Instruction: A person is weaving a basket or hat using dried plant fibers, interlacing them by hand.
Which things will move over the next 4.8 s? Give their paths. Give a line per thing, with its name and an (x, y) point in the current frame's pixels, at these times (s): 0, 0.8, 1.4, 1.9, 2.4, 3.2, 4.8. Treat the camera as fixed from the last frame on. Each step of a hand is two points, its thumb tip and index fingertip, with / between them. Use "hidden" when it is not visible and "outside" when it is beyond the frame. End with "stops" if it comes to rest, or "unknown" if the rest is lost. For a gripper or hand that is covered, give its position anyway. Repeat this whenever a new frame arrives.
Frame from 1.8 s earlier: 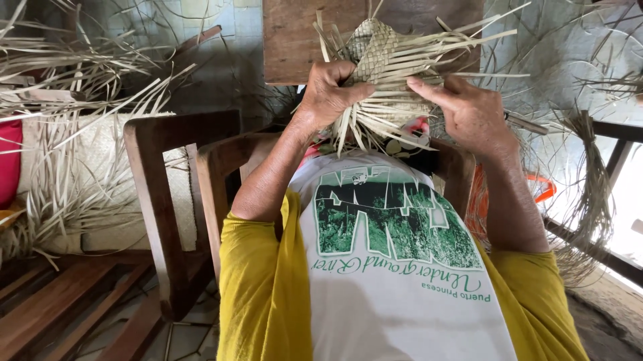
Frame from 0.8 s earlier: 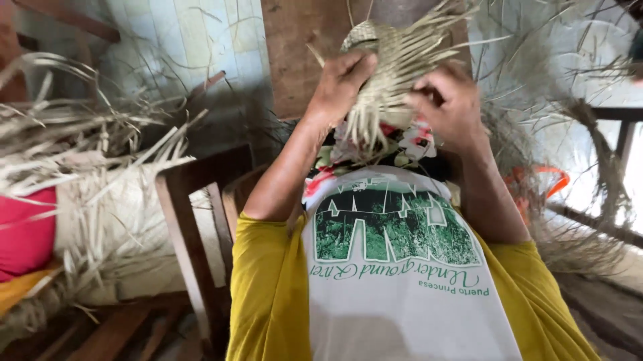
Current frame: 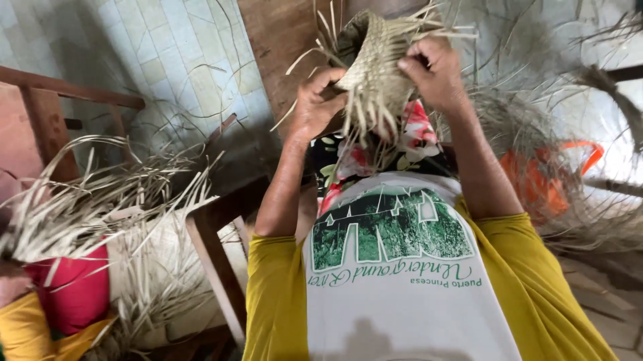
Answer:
woven straw basket: (376, 62) (365, 76) (364, 72) (357, 81) (365, 83) (361, 80) (396, 54)
thin metal weaving tool: hidden hidden hidden hidden (389, 73) (403, 89) (446, 56)
left hand: (350, 94)/(345, 72) (363, 116)/(355, 92) (399, 138)/(391, 110) (313, 60)/(277, 82) (364, 45)/(365, 38) (381, 97)/(385, 104) (409, 95)/(421, 83)
right hand: (402, 56)/(411, 65) (389, 108)/(394, 110) (389, 83)/(399, 48) (386, 87)/(397, 50) (382, 93)/(388, 53) (399, 90)/(396, 66) (446, 58)/(437, 35)

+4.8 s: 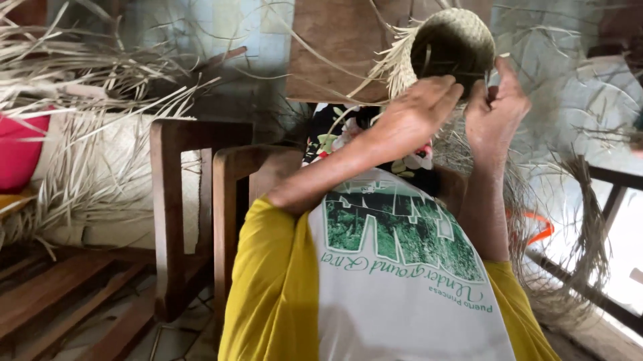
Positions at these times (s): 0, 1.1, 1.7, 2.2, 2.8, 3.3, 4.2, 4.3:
woven straw basket: (442, 55) (405, 79) stops
thin metal weaving tool: (486, 80) (506, 122) (510, 119) (502, 117) (491, 115) (487, 113) (485, 122) (486, 122)
left hand: (435, 102)/(452, 94) (384, 96)/(389, 96) (389, 93)/(393, 77) (390, 93)/(397, 78) (376, 96)/(382, 58) (384, 101)/(385, 81) (389, 99)/(391, 91) (389, 103)/(394, 97)
right hand: (485, 81)/(488, 55) (429, 104)/(411, 93) (437, 102)/(410, 92) (426, 102)/(407, 97) (412, 92)/(406, 92) (406, 94)/(401, 88) (410, 92)/(405, 88) (411, 91)/(406, 92)

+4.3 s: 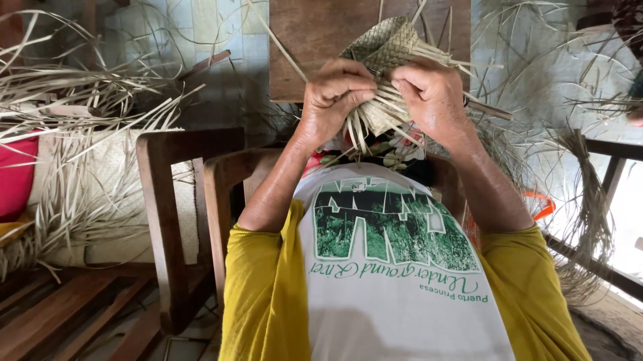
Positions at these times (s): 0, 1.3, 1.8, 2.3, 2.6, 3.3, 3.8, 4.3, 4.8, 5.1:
woven straw basket: (386, 68) (387, 75) (386, 73) (388, 74) (389, 70) (384, 74) (380, 82) (375, 82) stops
thin metal weaving tool: (475, 105) (471, 110) (469, 110) (470, 113) (472, 111) (467, 113) (464, 113) (465, 106) stops
left hand: (372, 95)/(376, 88) (379, 89)/(378, 85) (376, 70)/(375, 67) (371, 69)/(369, 66) (363, 74)/(372, 67) (358, 76)/(359, 72) (362, 92)/(358, 92) (363, 94)/(359, 92) (365, 94)/(360, 94) (361, 96)/(357, 97)
right hand: (395, 79)/(390, 81) (392, 91)/(384, 88) (391, 87)/(381, 83) (392, 86)/(384, 83) (396, 90)/(384, 83) (389, 91)/(383, 87) (382, 97)/(379, 90) stops

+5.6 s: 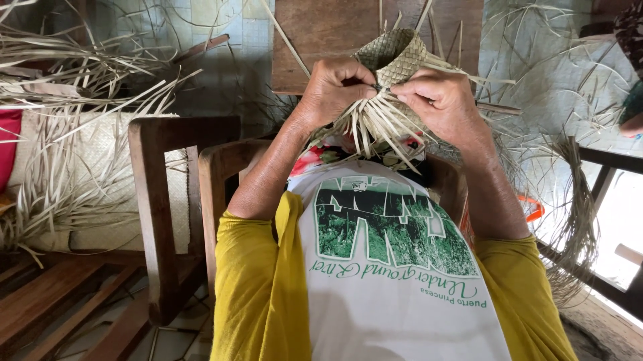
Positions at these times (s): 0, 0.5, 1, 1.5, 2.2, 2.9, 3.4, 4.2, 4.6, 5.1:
thin metal weaving tool: (485, 106) (484, 112) (492, 126) (498, 133) (503, 125) (509, 129) (508, 132) (494, 118) stops
left hand: (379, 91)/(373, 91) (358, 67)/(364, 61) (376, 75)/(361, 94) (385, 101)/(363, 97) (385, 90)/(381, 93) (391, 90)/(369, 99) (389, 91)/(368, 99) (369, 91)/(376, 67) (363, 83)/(372, 72) (373, 84)/(376, 88)
right hand: (397, 96)/(392, 90) (401, 95)/(392, 86) (423, 98)/(392, 87) (432, 104)/(403, 89) (429, 103)/(400, 90) (432, 105)/(409, 95) (433, 110)/(408, 93) (414, 103)/(404, 96) (409, 101)/(399, 93) (408, 103)/(399, 97)

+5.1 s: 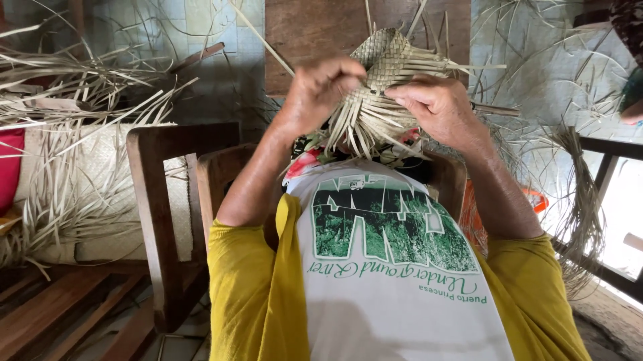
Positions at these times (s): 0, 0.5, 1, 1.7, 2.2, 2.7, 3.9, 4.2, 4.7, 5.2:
thin metal weaving tool: (481, 107) (479, 107) (476, 108) (476, 107) (477, 108) (478, 109) (483, 118) (485, 121) (495, 115) (490, 126)
left hand: (361, 81)/(364, 85) (375, 98)/(377, 97) (365, 91)/(361, 97) (373, 95)/(370, 91) (372, 95)/(370, 90) (377, 95)/(371, 94) (380, 90)/(353, 97) (370, 87)/(376, 88) (375, 94)/(384, 74) (373, 91)/(385, 77)
right hand: (398, 98)/(389, 93) (397, 98)/(387, 92) (395, 98)/(386, 94) (394, 96)/(389, 93) (397, 97)/(392, 93) (397, 96)/(391, 95) (419, 104)/(406, 89) (409, 96)/(393, 85) (417, 100)/(393, 93) (415, 112)/(390, 93)

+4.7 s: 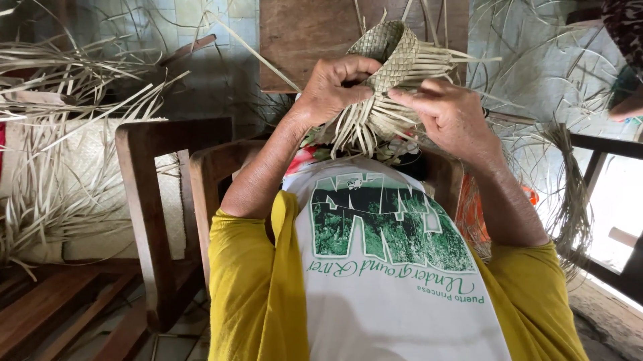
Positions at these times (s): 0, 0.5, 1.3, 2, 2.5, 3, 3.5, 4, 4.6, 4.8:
thin metal weaving tool: (496, 116) (491, 126) (480, 106) (480, 103) (476, 104) (477, 104) (477, 102) stops
left hand: (375, 93)/(385, 73) (373, 89)/(386, 75) (370, 98)/(382, 62) (379, 126)/(378, 120) (373, 82)/(364, 88) (367, 91)/(366, 95) (369, 90)/(367, 90) (369, 90)/(370, 89) (368, 85)/(363, 92) (365, 84)/(366, 90)
right hand: (417, 99)/(393, 92) (415, 111)/(391, 92) (396, 90)/(392, 87) (401, 82)/(391, 84) (391, 91)/(386, 89) stops

